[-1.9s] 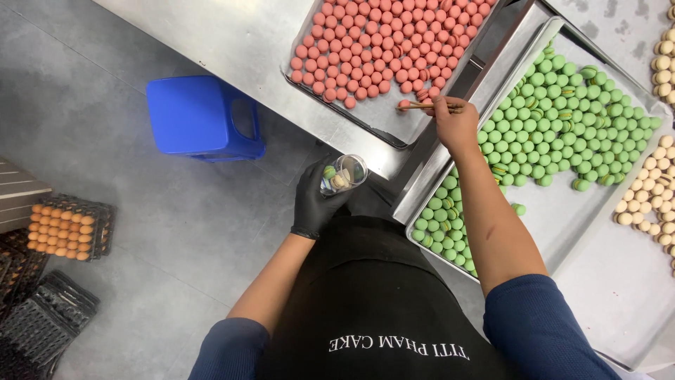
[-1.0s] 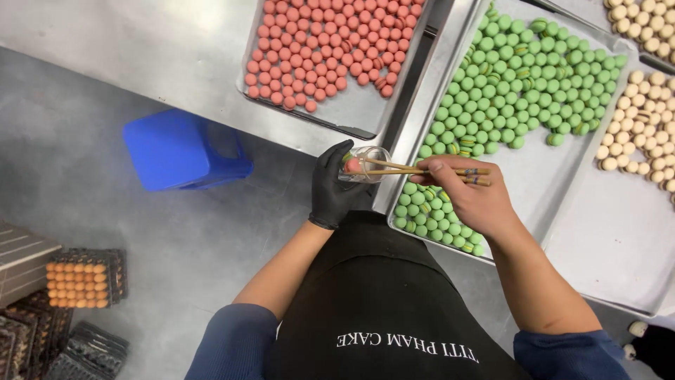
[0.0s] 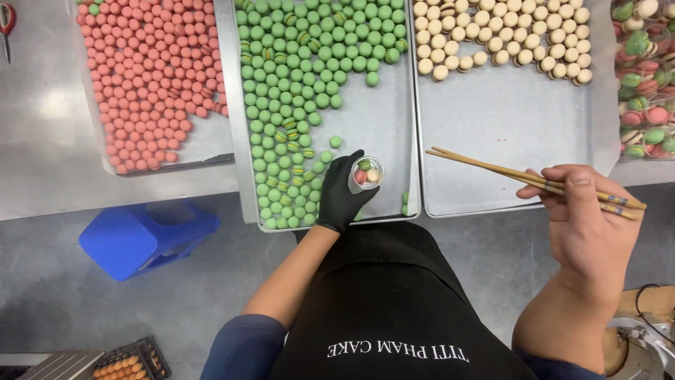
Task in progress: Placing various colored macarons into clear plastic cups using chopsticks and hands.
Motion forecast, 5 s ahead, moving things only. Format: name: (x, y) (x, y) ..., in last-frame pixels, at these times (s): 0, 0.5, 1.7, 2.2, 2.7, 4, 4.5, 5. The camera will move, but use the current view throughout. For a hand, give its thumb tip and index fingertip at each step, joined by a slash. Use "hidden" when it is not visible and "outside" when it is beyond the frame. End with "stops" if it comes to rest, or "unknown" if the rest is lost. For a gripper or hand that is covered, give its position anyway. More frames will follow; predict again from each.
clear plastic cup: (366, 174) (377, 174) (358, 177) (356, 174) (355, 169) (349, 179) (268, 222) (220, 237)
pair of wooden chopsticks: (536, 182) (532, 173) (404, 89) (419, 96) (447, 115) (422, 132) (206, 82) (198, 75)
red macaron: (361, 176) (370, 175) (348, 173) (345, 172) hidden hidden hidden hidden
green macaron: (372, 78) (372, 78) (372, 78) (381, 85) (385, 108) (354, 176) (274, 217) (226, 234)
left hand: (378, 190)/(362, 153) (389, 185)/(372, 153) (371, 189)/(347, 155) (369, 187)/(343, 152) (366, 182)/(339, 148) (369, 183)/(336, 160) (289, 218)/(245, 209) (239, 233)/(199, 227)
right hand: (579, 173)/(549, 180) (566, 161)/(542, 165) (409, 87)/(406, 93) (429, 89)/(422, 94) (466, 107)/(454, 111) (453, 120)/(435, 127) (202, 78)/(207, 83) (195, 83)/(198, 80)

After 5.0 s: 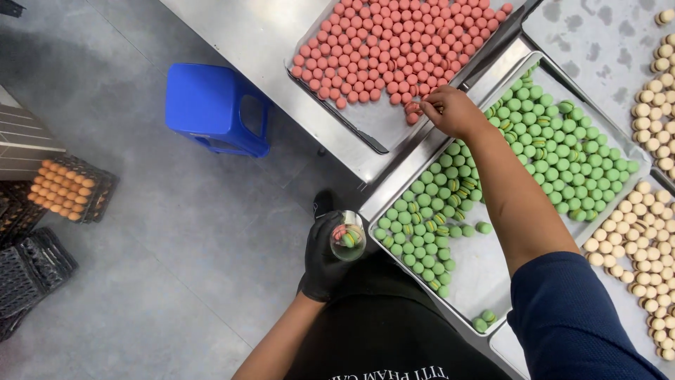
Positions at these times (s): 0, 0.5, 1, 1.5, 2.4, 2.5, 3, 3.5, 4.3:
clear plastic cup: (347, 239) (344, 225) (345, 217) (377, 210) (548, 319) (549, 322) (543, 333) (544, 347) (528, 334)
pair of wooden chopsticks: (430, 103) (430, 114) (433, 120) (499, 202) outside outside outside outside outside
green macaron: (350, 239) (346, 225) (347, 218) (374, 212) hidden hidden hidden hidden hidden
red macaron: (412, 108) (412, 108) (412, 126) (413, 169) (575, 346) (528, 313) (532, 312) (531, 325) (514, 306)
left hand: (362, 249)/(341, 217) (357, 237)/(339, 205) (355, 231)/(340, 197) (385, 225)/(371, 187) (547, 321)/(555, 300) (545, 322)/(556, 303) (541, 335)/(555, 314) (544, 339)/(553, 323) (532, 345)/(544, 313)
right hand: (423, 106)/(423, 105) (427, 116)/(425, 113) (435, 115)/(437, 115) (541, 204)/(521, 201) outside outside outside outside outside

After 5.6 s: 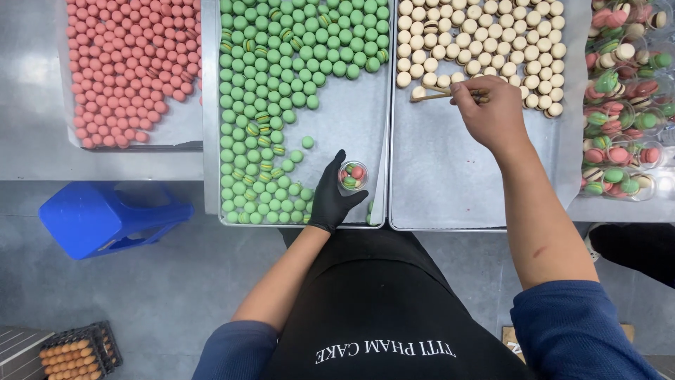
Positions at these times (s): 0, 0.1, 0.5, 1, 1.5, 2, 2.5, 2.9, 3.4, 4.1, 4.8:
pair of wooden chopsticks: (450, 95) (451, 94) (475, 128) (432, 192) (518, 227) (390, 291) outside outside (613, 281) (475, 199) (481, 101)
red macaron: (358, 172) (358, 172) (356, 170) (360, 170) (363, 170) (372, 168) (372, 173) (371, 176) (371, 180) (363, 176) (359, 169)
cream macaron: (419, 93) (417, 94) (405, 116) (367, 172) (351, 167) (360, 164) (359, 168) (358, 170) (357, 173) (351, 171) (348, 166)
left hand: (365, 194)/(341, 152) (366, 190)/(344, 153) (363, 186)/(348, 154) (378, 188)/(360, 155) (371, 186)/(350, 154) (380, 184)/(359, 153) (534, 243)/(542, 207) (530, 248)/(540, 215) (373, 194)/(360, 164) (368, 192)/(352, 159) (363, 186)/(347, 153)
right hand: (456, 87)/(456, 91) (456, 86)/(457, 91) (497, 120)/(486, 123) (441, 191)/(432, 191) (554, 243)/(547, 223) outside outside outside (609, 276)/(611, 265) (469, 190)/(469, 192) (478, 98)/(474, 99)

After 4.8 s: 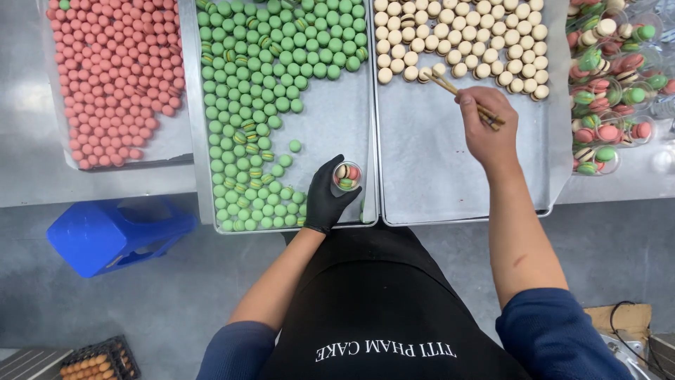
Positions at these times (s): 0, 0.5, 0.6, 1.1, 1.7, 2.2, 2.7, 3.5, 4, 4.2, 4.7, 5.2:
pair of wooden chopsticks: (466, 99) (460, 101) (461, 112) (506, 149) (490, 163) (473, 132) (471, 115) (418, 198) (419, 121) (391, 90) (390, 85) (403, 94)
cream macaron: (425, 74) (422, 96) (423, 104) (428, 105) (428, 105) (428, 105) (429, 103) (359, 177) (363, 179) (361, 177) (353, 170) (358, 169)
green macaron: (352, 63) (352, 63) (352, 63) (352, 63) (352, 63) (352, 63) (352, 63) (352, 63) (352, 63) (352, 63) (352, 63) (366, 78)
right hand: (464, 96)/(459, 98) (455, 99)/(455, 99) (460, 110)/(459, 109) (513, 138)/(504, 140) (498, 153)/(489, 155) (480, 129)/(471, 130) (472, 106)/(470, 111) (422, 201)/(415, 199) (421, 118)/(417, 121) (389, 95)/(387, 91) (390, 81)/(388, 82) (410, 88)/(405, 88)

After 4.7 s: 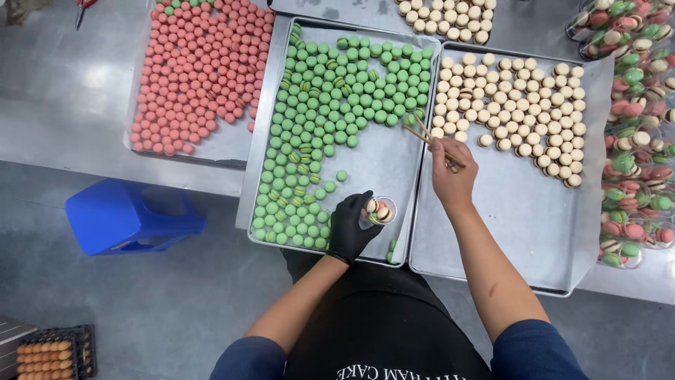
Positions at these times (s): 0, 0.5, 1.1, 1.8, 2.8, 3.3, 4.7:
clear plastic cup: (378, 212) (380, 211) (382, 209) (383, 209) (383, 210) (374, 206) (265, 208)
pair of wooden chopsticks: (435, 147) (443, 156) (454, 163) (472, 218) (467, 247) (489, 243) (371, 196)
green macaron: (409, 120) (410, 136) (408, 142) (406, 193) (384, 202) (381, 205) (265, 209)
left hand: (381, 225)/(371, 192) (385, 224)/(373, 192) (392, 225)/(375, 186) (389, 221)/(379, 187) (390, 224)/(380, 189) (365, 222)/(360, 181) (282, 219)/(260, 187)
right hand: (436, 144)/(433, 144) (451, 154)/(445, 152) (463, 156)/(454, 156) (499, 217)/(483, 218) (468, 252)/(461, 248) (502, 242)/(491, 241) (401, 195)/(386, 193)

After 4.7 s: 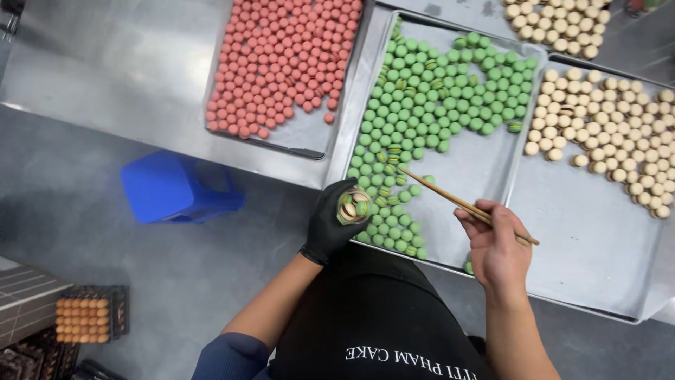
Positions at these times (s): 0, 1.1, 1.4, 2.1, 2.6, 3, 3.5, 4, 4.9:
clear plastic cup: (353, 207) (243, 196) (239, 191) (244, 191) (259, 185) (294, 181) (319, 195) (394, 222) (459, 217)
pair of wooden chopsticks: (468, 207) (314, 114) (310, 111) (318, 113) (315, 121) (358, 185) (367, 220) (506, 252) (583, 264)
green macaron: (362, 209) (251, 195) (248, 190) (253, 191) (266, 184) (300, 184) (347, 204) (401, 226) (465, 220)
red macaron: (308, 107) (308, 107) (308, 107) (304, 113) (280, 111) (297, 169) (321, 182) (393, 215) (456, 210)
left hand: (368, 219)/(353, 186) (259, 205)/(235, 178) (256, 199)/(232, 172) (261, 199)/(239, 173) (275, 195)/(254, 165) (306, 193)/(291, 160) (333, 209)/(319, 173) (403, 242)/(396, 201) (433, 238)/(421, 207)
right hand: (504, 209)/(487, 206) (309, 109)/(314, 111) (305, 107)/(309, 110) (308, 109)/(308, 110) (318, 116)/(315, 120) (378, 184)/(366, 183) (379, 226)/(370, 220) (518, 263)/(503, 256) (593, 261)/(582, 257)

